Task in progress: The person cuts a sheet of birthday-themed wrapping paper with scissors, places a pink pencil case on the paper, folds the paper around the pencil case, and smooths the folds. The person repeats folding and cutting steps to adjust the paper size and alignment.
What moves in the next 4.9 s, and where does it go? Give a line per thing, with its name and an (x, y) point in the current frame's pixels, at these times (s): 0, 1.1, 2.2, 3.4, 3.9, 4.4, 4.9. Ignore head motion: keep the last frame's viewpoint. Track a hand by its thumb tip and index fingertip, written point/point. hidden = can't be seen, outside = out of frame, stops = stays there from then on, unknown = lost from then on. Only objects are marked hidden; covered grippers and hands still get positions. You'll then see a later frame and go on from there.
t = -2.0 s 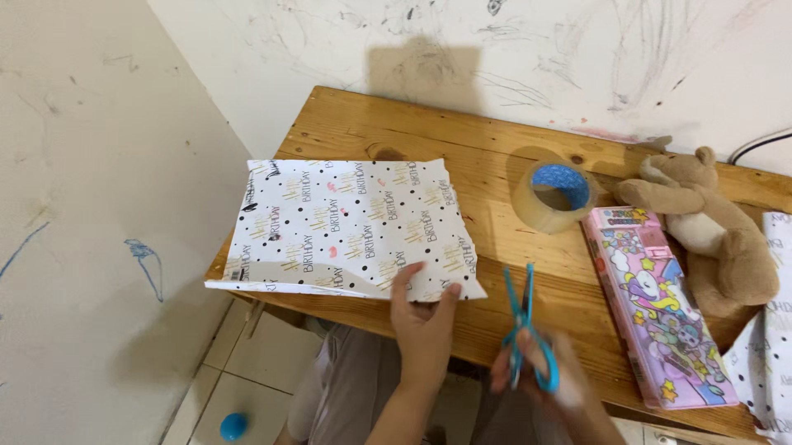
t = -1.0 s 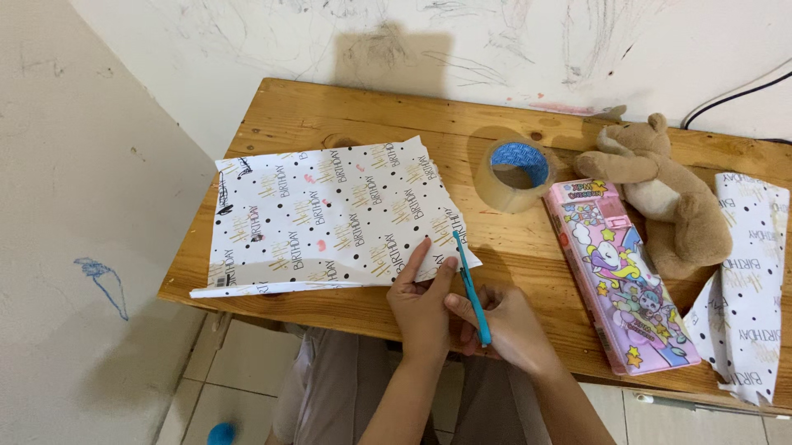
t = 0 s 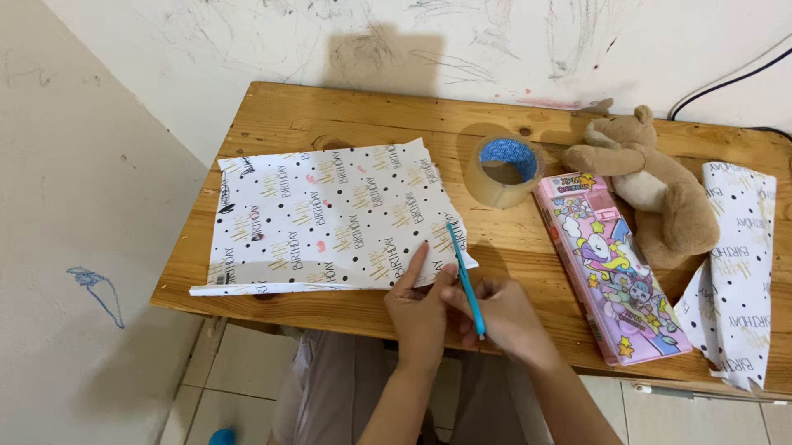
birthday wrapping paper sheet: (332, 219) (335, 218) (335, 217) (342, 219) (344, 221) (344, 226) (349, 227)
blue scissors: (467, 279) (466, 261) (467, 252) (468, 230) (465, 216) (461, 210) (463, 199)
thin wrapping paper strip: hidden hidden hidden (474, 221) (473, 206) (477, 196) (479, 170)
left hand: (450, 268)/(430, 244) (440, 268)/(433, 249) (445, 272)/(442, 252) (454, 281)/(450, 263) (454, 282)/(452, 263) (454, 288)/(452, 269) (454, 290)/(453, 273)
right hand: (445, 291)/(469, 317) (443, 265)/(461, 294) (443, 249)/(461, 276) (442, 224)/(464, 252) (442, 208)/(458, 238) (436, 202)/(456, 234) (439, 194)/(461, 227)

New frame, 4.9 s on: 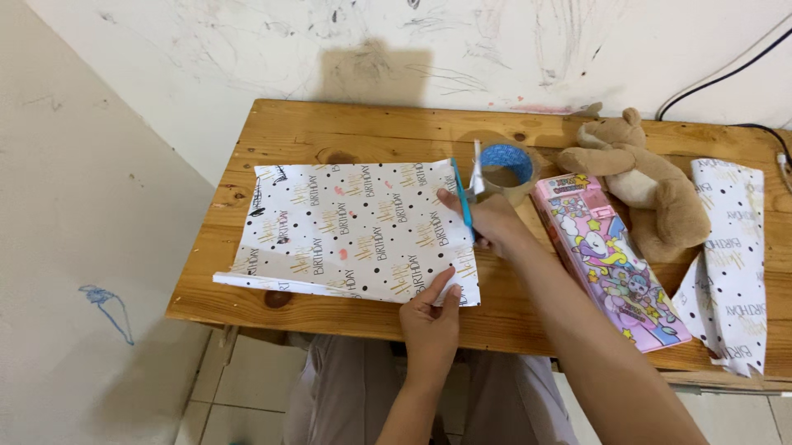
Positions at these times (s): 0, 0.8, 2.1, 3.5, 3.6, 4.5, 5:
birthday wrapping paper sheet: (353, 231) (321, 236) (345, 227) (359, 214) (347, 220) (309, 291) (332, 288)
blue scissors: (463, 198) (432, 189) (606, 110) (387, 159) stops
left hand: (458, 288)/(456, 271) (423, 337)/(428, 318) (282, 282)/(281, 269) (305, 262)/(309, 257) (299, 267)/(270, 262) (402, 340)/(394, 304) (419, 313)/(411, 287)
right hand: (439, 195)/(462, 227) (455, 198)/(471, 183) (565, 195)/(602, 195) (369, 275)/(364, 274) (378, 273)/(369, 272) (400, 315)/(408, 307) (420, 292)/(414, 288)

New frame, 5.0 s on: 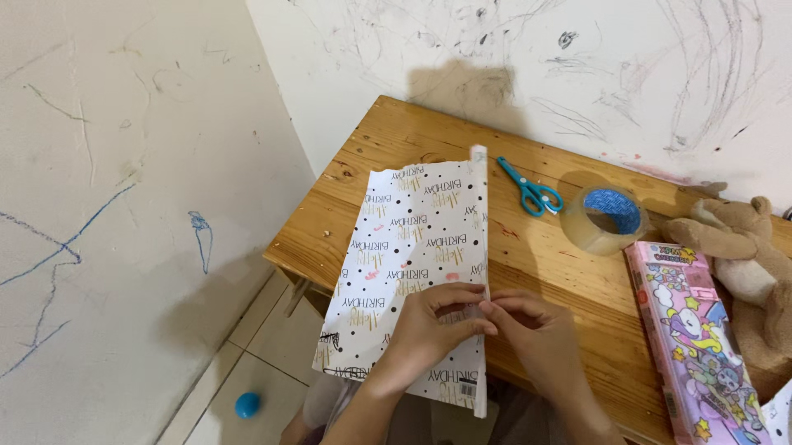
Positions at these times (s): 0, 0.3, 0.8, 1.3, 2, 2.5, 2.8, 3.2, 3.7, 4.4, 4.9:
birthday wrapping paper sheet: (415, 278) (426, 265) (457, 257) (462, 262) (459, 259) (456, 258) (450, 257) (457, 260) stops
pink cartoon pencil case: (693, 344) (693, 344) (693, 344) (693, 344) (693, 344) (696, 340) (731, 321) (463, 260) (456, 251) stops
left hand: (490, 328)/(486, 302) (490, 313)/(490, 297) (355, 242)/(358, 236) (289, 237)/(287, 235) (516, 334)/(478, 263) (515, 328)/(478, 260) (514, 322)/(479, 258) (427, 342)/(413, 311) (399, 344)/(417, 329) (393, 346)/(414, 324) (386, 339)/(419, 310)
right hand: (491, 310)/(484, 305) (496, 305)/(483, 303) (580, 308)/(576, 310) (632, 322)/(639, 323) (624, 300)/(631, 307) (656, 353)/(737, 316) (667, 340)/(742, 289) (458, 308)/(458, 237) (465, 302)/(452, 232) (462, 314)/(459, 223) (460, 329)/(472, 241)

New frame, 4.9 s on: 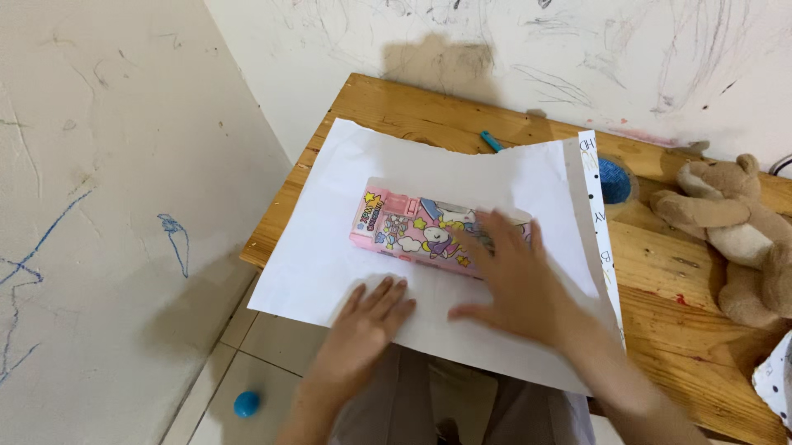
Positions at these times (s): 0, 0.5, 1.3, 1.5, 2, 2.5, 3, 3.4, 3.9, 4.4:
birthday wrapping paper sheet: (439, 250) (439, 250) (479, 226) (483, 228) (481, 229) (502, 236) (502, 240) (501, 238) stops
pink cartoon pencil case: (443, 232) (443, 232) (425, 218) (415, 218) (406, 223) (423, 223) (426, 166) stops
left hand: (375, 332)/(407, 299) (326, 317)/(357, 283) (474, 340)/(476, 312) (369, 317)/(367, 313) (322, 276)/(323, 283) (410, 273)/(409, 248) (424, 303)/(435, 267) (429, 312)/(439, 291) (434, 310)/(441, 287) (446, 325)/(448, 287)
right hand: (450, 316)/(455, 225) (491, 300)/(506, 233) (419, 263)/(460, 195) (396, 266)/(440, 205) (370, 283)/(425, 215) (430, 312)/(446, 243) (418, 201)/(435, 210) (424, 189)/(435, 198) (422, 177)/(430, 182) (430, 178)/(439, 184)

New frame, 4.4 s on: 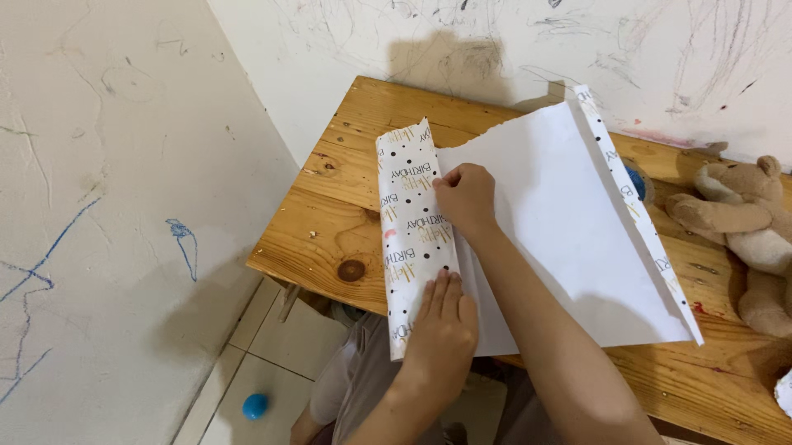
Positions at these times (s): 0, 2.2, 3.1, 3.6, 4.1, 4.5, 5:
birthday wrapping paper sheet: (514, 237) (402, 251) (492, 236) (506, 234) (480, 245) (445, 241) (335, 223)
pink cartoon pencil case: (436, 174) (436, 174) (436, 174) (436, 174) (406, 236) (425, 218) (620, 256)
left hand: (455, 334)/(457, 294) (311, 242)/(312, 218) (479, 252)/(432, 204) (404, 292)/(383, 254) (332, 305)/(334, 291) (307, 309)/(309, 294) (271, 347)/(261, 334)
right hand: (437, 181)/(447, 186) (372, 240)/(332, 190) (561, 182)/(568, 137) (465, 251)/(477, 228) (380, 299)/(425, 224) (433, 293)/(476, 216) (630, 330)/(675, 274)

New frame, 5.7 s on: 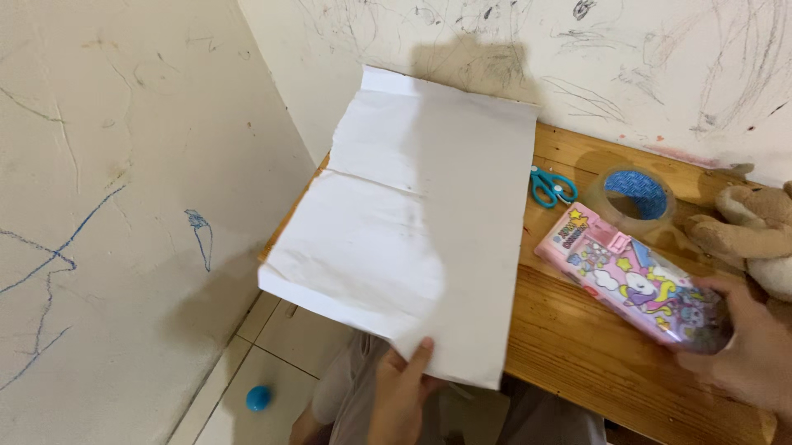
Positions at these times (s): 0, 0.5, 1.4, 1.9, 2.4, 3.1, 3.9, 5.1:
birthday wrapping paper sheet: (415, 216) (413, 219) (449, 217) (435, 218) (438, 225) (438, 231) (437, 231) (435, 243)
pink cartoon pencil case: (637, 282) (665, 298) stops
left hand: (427, 340)/(434, 334) (370, 324)/(379, 333) (360, 348)/(369, 370) (336, 300)/(287, 289) (343, 315)/(293, 299) (300, 314)/(312, 286) (319, 248)/(313, 274) (326, 292)/(334, 289)
right hand: (678, 358)/(703, 286) (547, 320)/(557, 265) (448, 210)/(456, 180) (503, 240)/(517, 215) (512, 381)/(467, 340) (529, 384)/(501, 353) (534, 285)/(532, 294) (559, 296)/(552, 286)

